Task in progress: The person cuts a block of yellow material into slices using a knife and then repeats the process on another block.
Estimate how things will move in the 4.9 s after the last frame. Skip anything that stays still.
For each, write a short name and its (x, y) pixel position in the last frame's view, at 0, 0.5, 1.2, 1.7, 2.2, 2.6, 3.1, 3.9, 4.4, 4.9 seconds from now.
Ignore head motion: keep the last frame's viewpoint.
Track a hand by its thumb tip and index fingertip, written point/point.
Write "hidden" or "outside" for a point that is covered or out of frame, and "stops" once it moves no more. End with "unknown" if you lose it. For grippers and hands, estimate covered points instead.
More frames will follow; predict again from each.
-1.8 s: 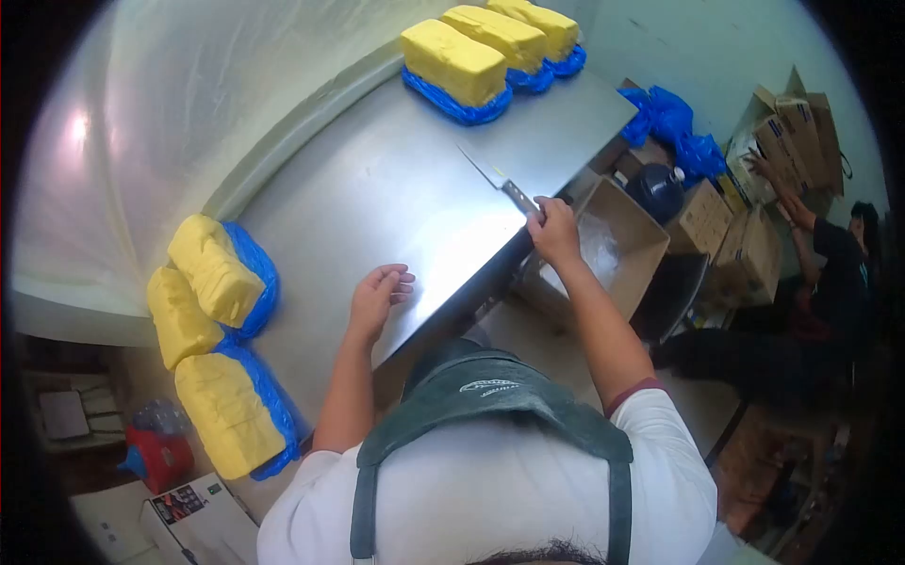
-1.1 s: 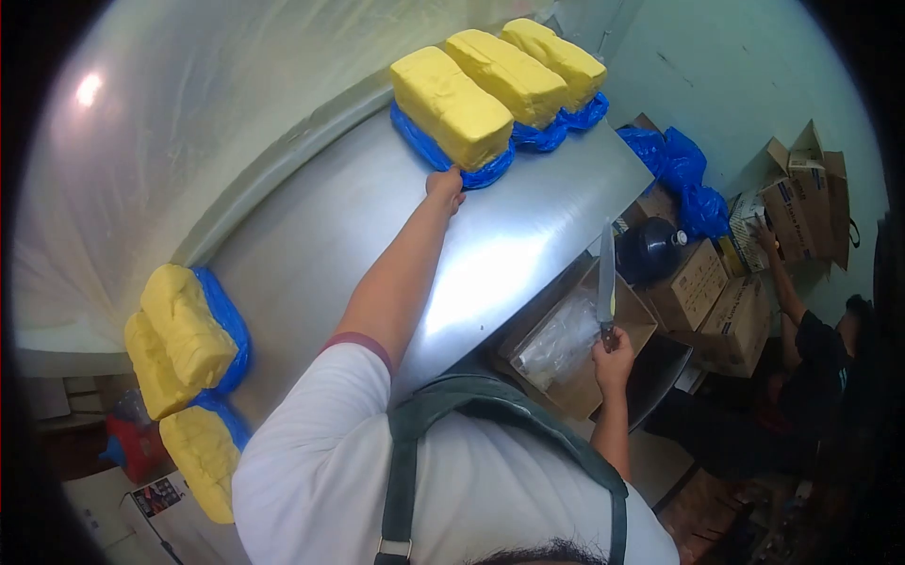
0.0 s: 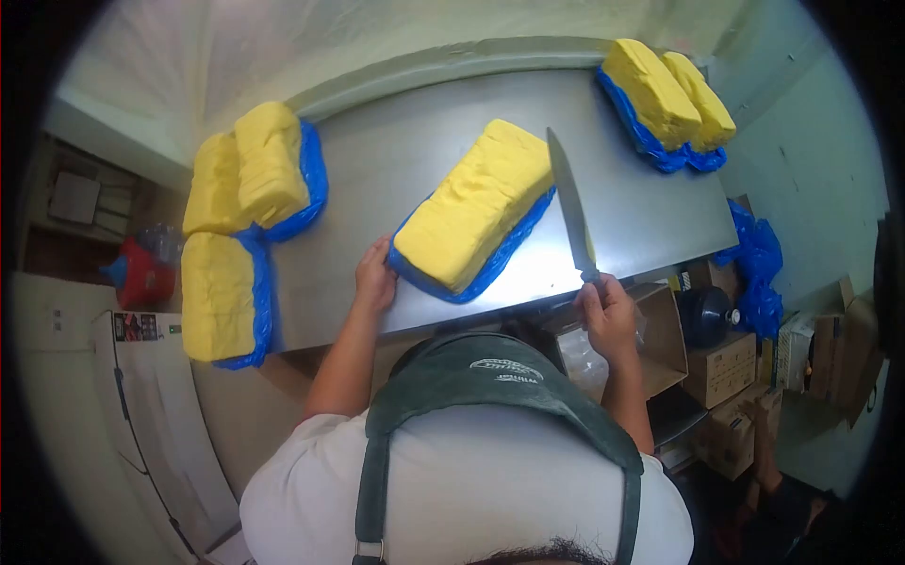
large kitchen knife: (573, 215) (470, 230) (417, 259) (421, 256) (421, 253) (424, 256) (432, 263) (440, 267) (442, 270) (525, 326)
yellow block on blue plastic: (477, 208) (462, 220) (472, 211) stops
left hand: (381, 237)/(395, 231) (384, 265)/(403, 263) (314, 173)/(331, 165) (376, 136)/(385, 136) (386, 129)/(389, 131) (418, 151)/(410, 157) (425, 174)/(420, 181) (400, 158)/(403, 160) unknown
right hand: (586, 281)/(582, 278) (505, 293)/(508, 285) (458, 312)/(467, 295) (459, 308)/(469, 292) (459, 304)/(475, 303) (456, 301)/(473, 307) (460, 302)/(474, 306) (458, 294)/(471, 297) (453, 290)/(465, 292) (568, 370)/(589, 376)

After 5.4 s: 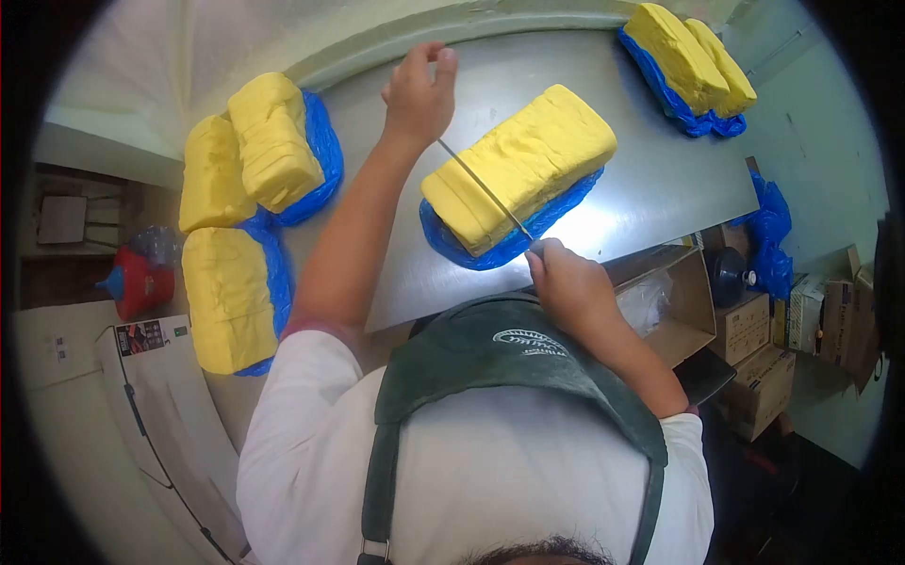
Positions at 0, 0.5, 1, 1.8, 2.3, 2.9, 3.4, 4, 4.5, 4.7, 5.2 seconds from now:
large kitchen knife: (489, 195) (492, 194) (488, 195) (490, 215) (489, 211) (501, 227) (601, 204) (513, 177) (512, 182) (508, 184) (504, 197)
left hand: (444, 50)/(435, 42) (479, 64)/(460, 57) (491, 88)/(472, 79) (486, 127)/(474, 119) (460, 105)/(452, 104) (519, 164)/(453, 120) (489, 154)/(458, 121) (482, 47)/(461, 25) (519, 71)/(496, 51) (513, 81)/(496, 71) (504, 104)/(496, 105)
right hand: (531, 254)/(545, 252) (529, 253)/(548, 257) (522, 249)/(540, 256) (514, 250)/(526, 256) (512, 250)/(525, 254) (527, 257)/(530, 259) (644, 290)/(646, 298) (551, 237)/(567, 241) (547, 235)/(564, 242) (541, 234)/(557, 241) (532, 236)/(546, 243)

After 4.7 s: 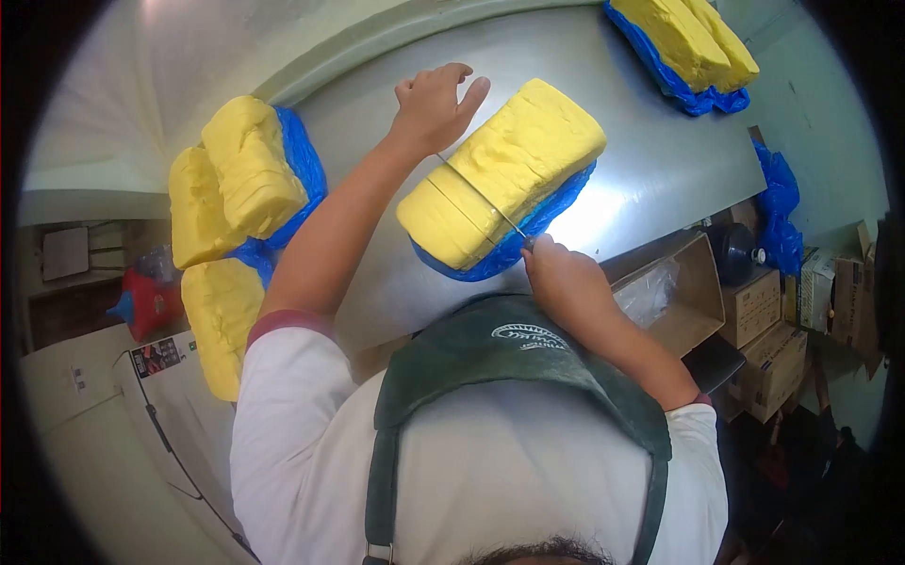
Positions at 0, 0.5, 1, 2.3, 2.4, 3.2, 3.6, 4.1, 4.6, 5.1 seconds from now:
large kitchen knife: (488, 201) (488, 207) (489, 212) (583, 191) (528, 185) (504, 179) (497, 184) (495, 197) (497, 202) (503, 222)
left hand: (483, 82)/(466, 70) (480, 105)/(473, 104) (483, 129)/(472, 113) (479, 80)/(406, 24) (489, 41)/(418, 2) (506, 52)/(458, 9) (497, 80)/(465, 54) (495, 111)/(474, 98) (490, 126)/(474, 99) (517, 172)/(456, 128)
right hand: (526, 253)/(545, 257) (520, 249)/(536, 254) (519, 251)/(532, 255) (636, 271)/(644, 269) (575, 246)/(588, 241) (542, 235)/(562, 237) (535, 233)/(553, 237) (531, 234)/(546, 237) (527, 240)/(543, 243) (519, 252)/(536, 254)

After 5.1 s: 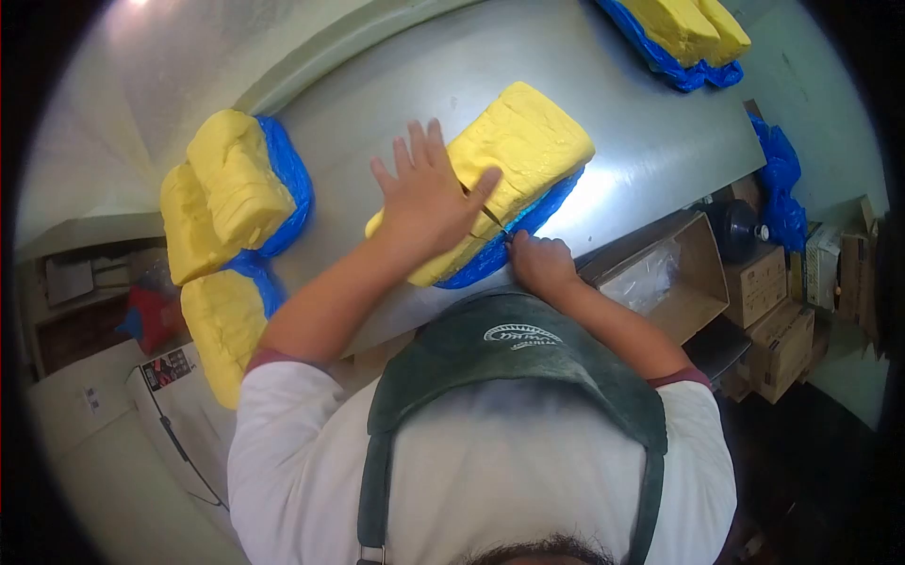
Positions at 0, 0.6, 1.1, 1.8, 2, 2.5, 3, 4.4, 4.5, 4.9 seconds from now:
large kitchen knife: (489, 215) (529, 254) (512, 181) (498, 180) (493, 183) (491, 186) (493, 200) (611, 278) (601, 243) (521, 165)
left hand: (492, 166)/(428, 125) (500, 183)/(424, 126) (481, 19)/outside (500, 52)/(449, 2) (494, 68)/(456, 28) (480, 84)/(462, 66) (493, 128)/(474, 92) (452, 88)/(400, 56) (425, 42)/(376, 9) (507, 19)/outside
right hand: (508, 245)/(526, 245) (578, 304)/(585, 305) (562, 244)/(578, 239) (537, 240)/(558, 242) (533, 238)/(554, 243) (528, 234)/(543, 238) (531, 235)/(540, 241) (664, 332)/(679, 333) (662, 330)/(675, 332) (559, 229)/(580, 229)

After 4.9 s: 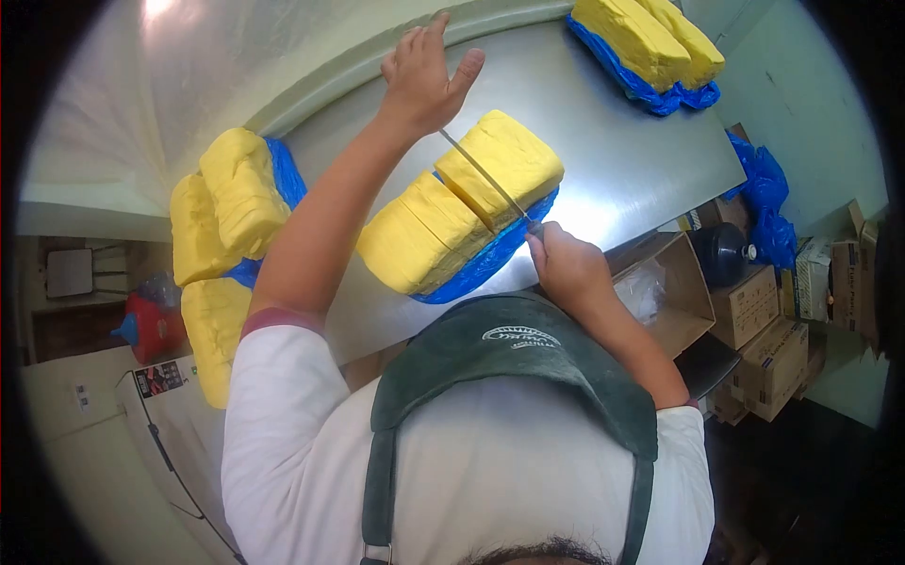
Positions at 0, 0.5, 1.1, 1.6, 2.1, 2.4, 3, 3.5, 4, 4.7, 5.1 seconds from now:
large kitchen knife: (489, 179) (481, 174) (484, 191) (486, 210) (489, 216) (490, 231) (502, 246) (513, 261) (511, 204) stops
left hand: (477, 53)/(442, 15) (472, 52)/(441, 24) (479, 96)/(458, 78) (483, 128)/(465, 115) (486, 144)/(470, 113) (492, 123)/(472, 104) (516, 194)/(457, 138) (505, 193)/(449, 134) (503, 66)/(466, 24) (520, 88)/(498, 56) (513, 106)/(497, 79)
right hand: (527, 238)/(548, 239) (523, 234)/(543, 239) (518, 234)/(535, 241) (518, 241)/(531, 245) (514, 252)/(530, 256) (508, 269)/(524, 275) (507, 270)/(524, 272) (540, 307)/(547, 309) (550, 271)/(568, 280) (543, 274)/(561, 283) (537, 271)/(553, 280)

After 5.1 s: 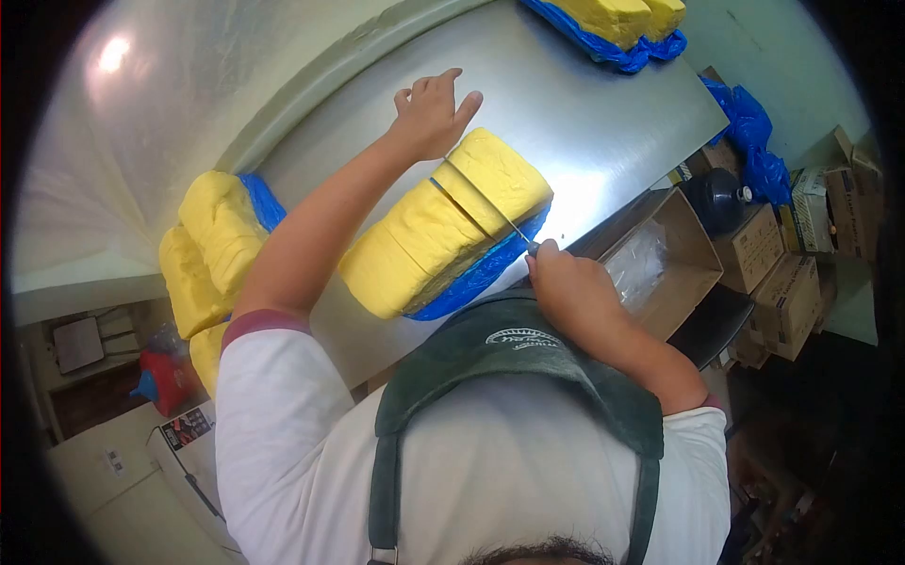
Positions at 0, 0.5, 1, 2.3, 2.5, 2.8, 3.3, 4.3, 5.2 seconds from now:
large kitchen knife: (489, 202) (488, 207) (487, 216) (510, 231) (536, 252) (559, 194) (516, 187) (503, 189) (528, 233)
left hand: (476, 94)/(454, 69) (474, 113)/(457, 94) (479, 138)/(461, 109) (532, 197)/(469, 125) (515, 170)/(453, 110) (447, 29)/outside (503, 67)/(462, 31) (490, 88)/(470, 75) (494, 121)/(476, 104)
right hand: (532, 260)/(550, 265) (523, 251)/(537, 257) (520, 250)/(533, 251) (531, 255)/(533, 255) (582, 308)/(595, 308) (621, 279)/(639, 281) (560, 251)/(581, 257) (546, 241)/(559, 247) (536, 242)/(548, 246)

